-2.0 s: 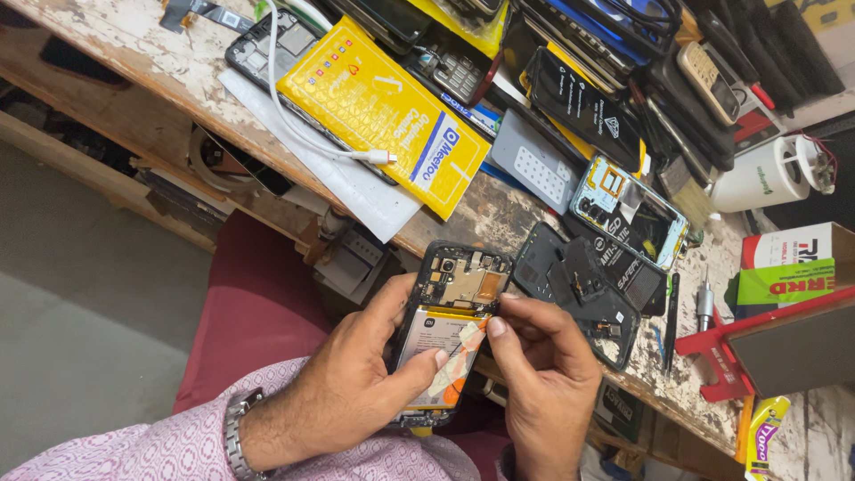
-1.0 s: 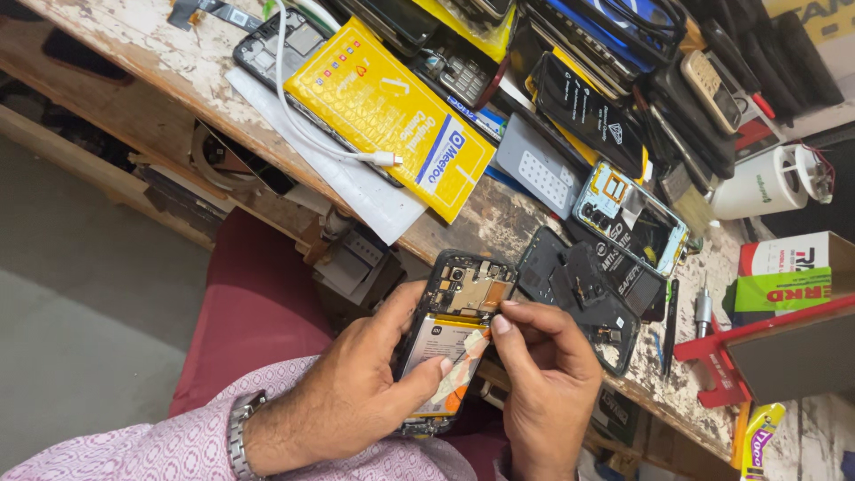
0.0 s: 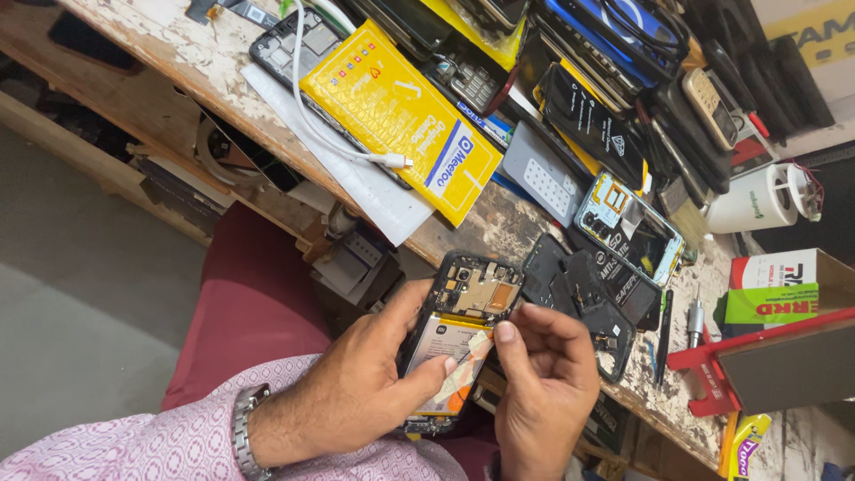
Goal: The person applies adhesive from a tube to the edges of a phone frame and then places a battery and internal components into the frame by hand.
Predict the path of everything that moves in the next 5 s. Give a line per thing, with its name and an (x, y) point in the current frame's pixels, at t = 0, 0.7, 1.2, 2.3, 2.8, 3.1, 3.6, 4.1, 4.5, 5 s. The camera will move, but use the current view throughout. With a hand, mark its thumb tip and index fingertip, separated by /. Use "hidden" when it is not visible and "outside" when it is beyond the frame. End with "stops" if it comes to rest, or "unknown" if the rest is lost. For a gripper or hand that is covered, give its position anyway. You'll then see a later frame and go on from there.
opened phone with exposed battery: (452, 346) (447, 307) (443, 297) (498, 376) (478, 385) (467, 385) stops
left hand: (444, 364)/(458, 290) (450, 320)/(437, 250) (450, 315)/(432, 255) (465, 383)/(458, 374) (543, 367)/(528, 357) (522, 363)/(508, 362) (524, 363)/(511, 364) (522, 349)/(497, 370) (522, 343)/(491, 362) (531, 336)/(500, 353)
right hand: (506, 330)/(530, 313) (516, 386)/(498, 346) (495, 393)/(499, 339) (579, 387)/(600, 336) (555, 388)/(565, 338) (550, 385)/(564, 340) (550, 375)/(564, 359) (545, 372)/(556, 361) (536, 372)/(546, 361) (535, 372)/(543, 358)

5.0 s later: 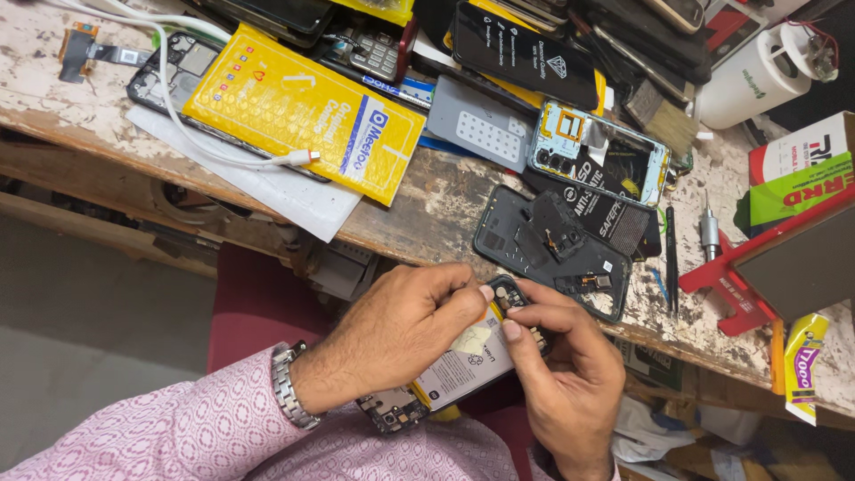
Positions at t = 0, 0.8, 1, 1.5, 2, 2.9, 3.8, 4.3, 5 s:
opened phone with exposed battery: (444, 357) (448, 354) (450, 357) (453, 355) (453, 349) (455, 346) (443, 342) (458, 353) (466, 303)
left hand: (485, 293)/(468, 318) (483, 302)/(467, 309) (487, 304)/(468, 310) (488, 311)/(466, 313) (486, 311)/(452, 311) (486, 312)/(452, 311) (470, 271)/(454, 296) (483, 306)/(468, 305) (459, 234)/(465, 246)
right hand: (511, 327)/(517, 312) (515, 328)/(533, 309) (516, 326)/(535, 309) (514, 318)/(533, 297) (508, 323)/(530, 288) (508, 317)/(528, 288) (514, 325)/(542, 284) (502, 293)/(509, 272) (495, 342)/(510, 287)

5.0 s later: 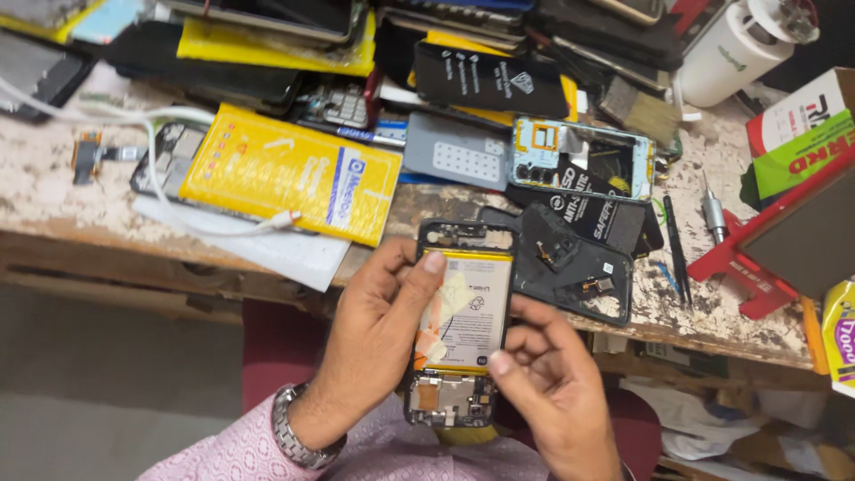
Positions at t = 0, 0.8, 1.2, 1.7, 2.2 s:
opened phone with exposed battery: (458, 325) (460, 289) (461, 268) (459, 270) (458, 257)
left hand: (435, 262)/(446, 271) (457, 279)/(440, 216) (460, 260)/(448, 197) (457, 259)/(453, 200) (455, 253)/(446, 193)
right hand: (496, 358)/(504, 301) (487, 325)/(491, 282) (516, 247)/(519, 195) (503, 252)/(503, 206) (535, 242)/(539, 213)

